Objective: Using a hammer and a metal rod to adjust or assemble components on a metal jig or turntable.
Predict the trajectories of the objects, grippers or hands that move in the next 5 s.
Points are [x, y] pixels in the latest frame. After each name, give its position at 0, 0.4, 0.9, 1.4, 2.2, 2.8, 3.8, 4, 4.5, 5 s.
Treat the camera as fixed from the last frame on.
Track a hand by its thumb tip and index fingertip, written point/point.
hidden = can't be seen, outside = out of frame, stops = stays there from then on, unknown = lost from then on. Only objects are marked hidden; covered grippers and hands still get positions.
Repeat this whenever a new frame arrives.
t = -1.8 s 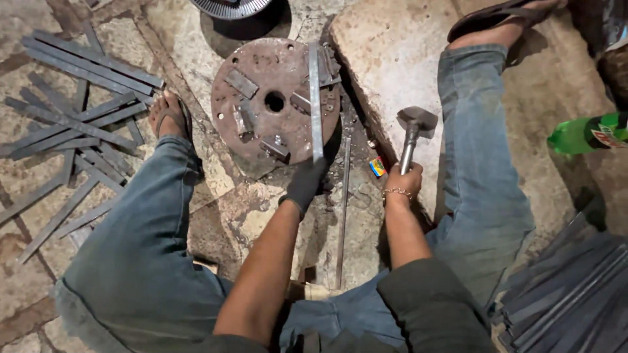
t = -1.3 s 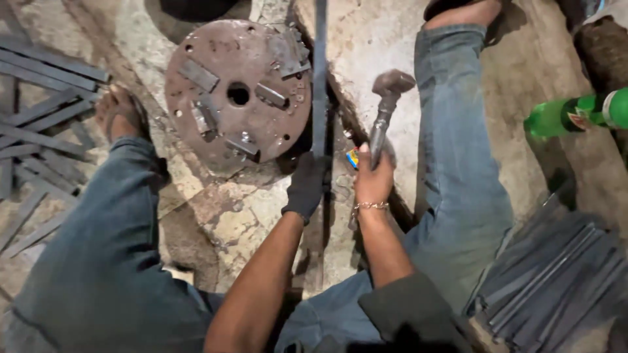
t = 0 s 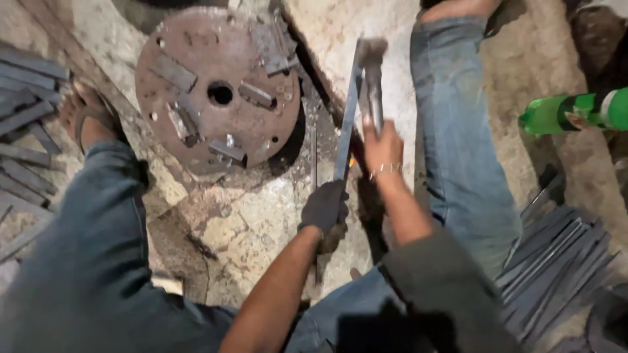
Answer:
metal-handled hammer: [374, 86] [384, 150] [380, 133] [381, 132] [363, 94] [363, 82] [375, 85] [381, 99] [369, 114] [370, 126]
flat grey metal strip: [347, 118] [353, 88] [384, 68] [379, 70] [337, 137] [341, 136] [349, 129] [353, 114] [363, 61] [361, 86]
left hand: [339, 182]/[345, 195] [340, 142]/[360, 147] [376, 122]/[392, 133] [368, 119]/[388, 139] [334, 202]/[343, 220] [339, 201]/[345, 214] [339, 193]/[337, 204] [342, 183]/[340, 189] [353, 136]/[349, 138] [348, 146]/[343, 159]
right hand: [365, 122]/[375, 130] [371, 165]/[371, 177] [367, 156]/[363, 154] [368, 158]/[361, 152] [360, 115]/[368, 124] [361, 107]/[370, 120] [366, 117]/[376, 131] [372, 121]/[380, 136] [360, 145]/[371, 155] [361, 150]/[371, 159]

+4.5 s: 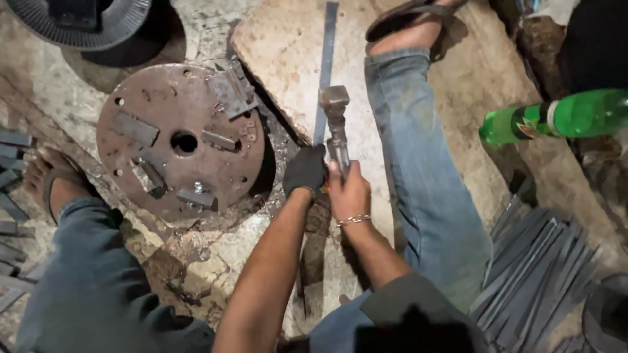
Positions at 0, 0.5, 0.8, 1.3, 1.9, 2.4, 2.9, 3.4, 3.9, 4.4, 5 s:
metal-handled hammer: [338, 130] [341, 141] [343, 119] [339, 116] [356, 129] [359, 132] [355, 127] [369, 99] [338, 114] [344, 123] [353, 130]
flat grey metal strip: [325, 78] [327, 103] [322, 133] [334, 176] [338, 136] [344, 99] [339, 89] [325, 113] [326, 138] [323, 112] [327, 84]
left hand: [324, 154]/[321, 155] [321, 163]/[318, 176] [327, 206]/[327, 209] [343, 243]/[344, 266] [321, 198]/[319, 209] [338, 145]/[363, 153] [336, 137]/[357, 149] [320, 191]/[323, 197] [323, 209]/[326, 220] [322, 190]/[324, 193] [329, 134]/[352, 154]
right hand: [332, 163]/[345, 169] [335, 166]/[346, 173] [338, 150]/[351, 161] [340, 145]/[351, 153] [347, 153]/[357, 162] [354, 160]/[352, 163] [349, 157]/[347, 151] [349, 140]/[357, 143] [338, 137]/[348, 145] [338, 155]/[346, 164] [348, 161]/[341, 149]

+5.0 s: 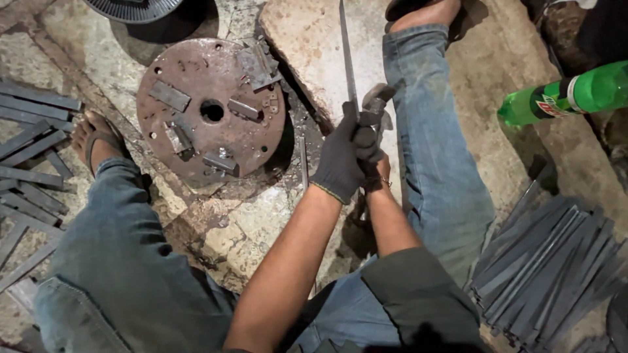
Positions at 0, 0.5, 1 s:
flat grey metal strip: [348, 55] [348, 57] [344, 69]
left hand: [348, 103]/[368, 122] [344, 101]/[361, 121] [340, 130]/[350, 148]
right hand: [366, 144]/[360, 133] [365, 147]/[360, 143] [365, 145]/[366, 152]

